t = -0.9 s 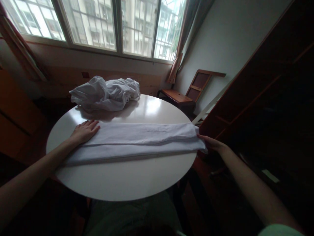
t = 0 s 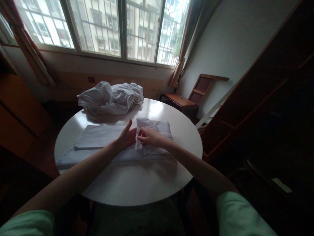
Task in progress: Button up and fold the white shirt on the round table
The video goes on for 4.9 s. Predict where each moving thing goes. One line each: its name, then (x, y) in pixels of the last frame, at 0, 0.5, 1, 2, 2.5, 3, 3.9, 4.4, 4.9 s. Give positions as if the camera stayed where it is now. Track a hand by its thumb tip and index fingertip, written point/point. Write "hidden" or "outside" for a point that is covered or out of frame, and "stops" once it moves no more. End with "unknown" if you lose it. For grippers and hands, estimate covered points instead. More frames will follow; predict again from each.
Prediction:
white shirt folded lengthwise: (132, 148) (135, 146) (137, 147) (142, 144) (143, 144) (142, 145) (144, 138) (142, 137) (142, 137)
left hand: (136, 122)/(146, 130) (141, 135)/(145, 130) (148, 129)/(151, 128) (99, 129)/(98, 126) unknown
right hand: (138, 139)/(140, 139) (158, 128)/(156, 128) (179, 122)/(179, 122) (187, 133)/(186, 131) (194, 135)/(199, 139) (194, 126)/(194, 124) (148, 136)/(148, 129) (118, 159)/(121, 161) (116, 162)/(119, 163)

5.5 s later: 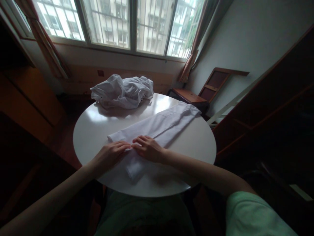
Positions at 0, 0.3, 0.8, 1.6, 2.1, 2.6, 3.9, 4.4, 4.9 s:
white shirt folded lengthwise: (156, 131) (156, 132) (156, 133) (155, 132) (155, 132) (156, 131) (154, 132) (149, 136) (147, 136)
left hand: (127, 151)/(131, 148) (125, 151)/(130, 149) (125, 153)/(126, 152) (119, 149)/(119, 148) (122, 154)/(122, 155) (119, 156)/(121, 156) (123, 153)/(126, 138) (108, 131)/(104, 131) (108, 133)/(110, 126)
right hand: (136, 148)/(132, 147) (174, 123)/(173, 119) (181, 114)/(178, 115) (179, 114)/(180, 113) (178, 116)/(178, 118) (181, 116)/(179, 119) (182, 120)/(181, 115) (197, 119)/(197, 119) unknown

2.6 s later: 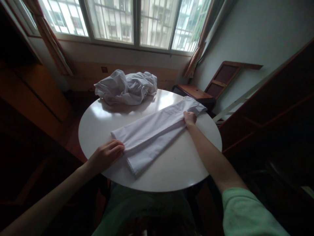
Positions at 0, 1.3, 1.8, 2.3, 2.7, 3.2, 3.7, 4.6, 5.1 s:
white shirt folded lengthwise: (158, 128) (157, 129) (152, 132) (150, 132) (150, 132) (150, 132) (149, 136) stops
left hand: (122, 151)/(124, 152) (126, 149)/(129, 134) (112, 127)/(107, 127) (111, 129)/(113, 122) (111, 129)/(113, 122) (111, 129)/(113, 123) (96, 124)/(97, 119) (98, 118)/(94, 120) (100, 140)/(105, 130)
right hand: (185, 113)/(183, 115) (186, 116)/(186, 111) (203, 116)/(202, 116) unknown

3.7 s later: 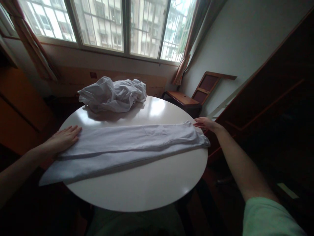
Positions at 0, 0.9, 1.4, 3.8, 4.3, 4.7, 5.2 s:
left hand: (76, 134)/(79, 129) (79, 128)/(75, 130) (81, 154)/(87, 141) (84, 126)/(82, 130) (86, 125)/(81, 127) stops
right hand: (194, 122)/(193, 123) (185, 121)/(185, 120) (188, 139)/(182, 132) unknown

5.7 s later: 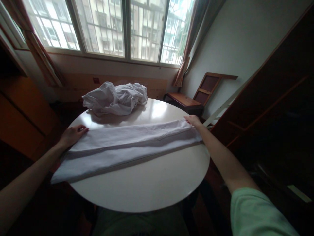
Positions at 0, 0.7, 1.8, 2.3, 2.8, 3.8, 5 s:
left hand: (88, 129)/(86, 130) (99, 135)/(100, 130) (75, 149)/(83, 140) (74, 160)/(83, 151) (94, 134)/(96, 128) (97, 136)/(97, 130) (96, 136)/(97, 130)
right hand: (184, 119)/(186, 122) (193, 126)/(191, 124) (192, 134)/(188, 134) (194, 132)/(190, 133) (186, 122)/(182, 120) (184, 125)/(183, 124) (179, 128)/(177, 125)

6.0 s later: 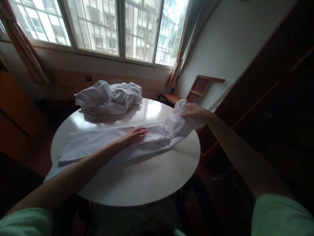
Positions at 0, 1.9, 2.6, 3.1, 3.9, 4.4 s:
right hand: (177, 117)/(179, 114) (157, 158)/(151, 149) (162, 151)/(162, 155) (162, 156)/(160, 158) (163, 143)/(158, 138) (199, 130)/(208, 126)

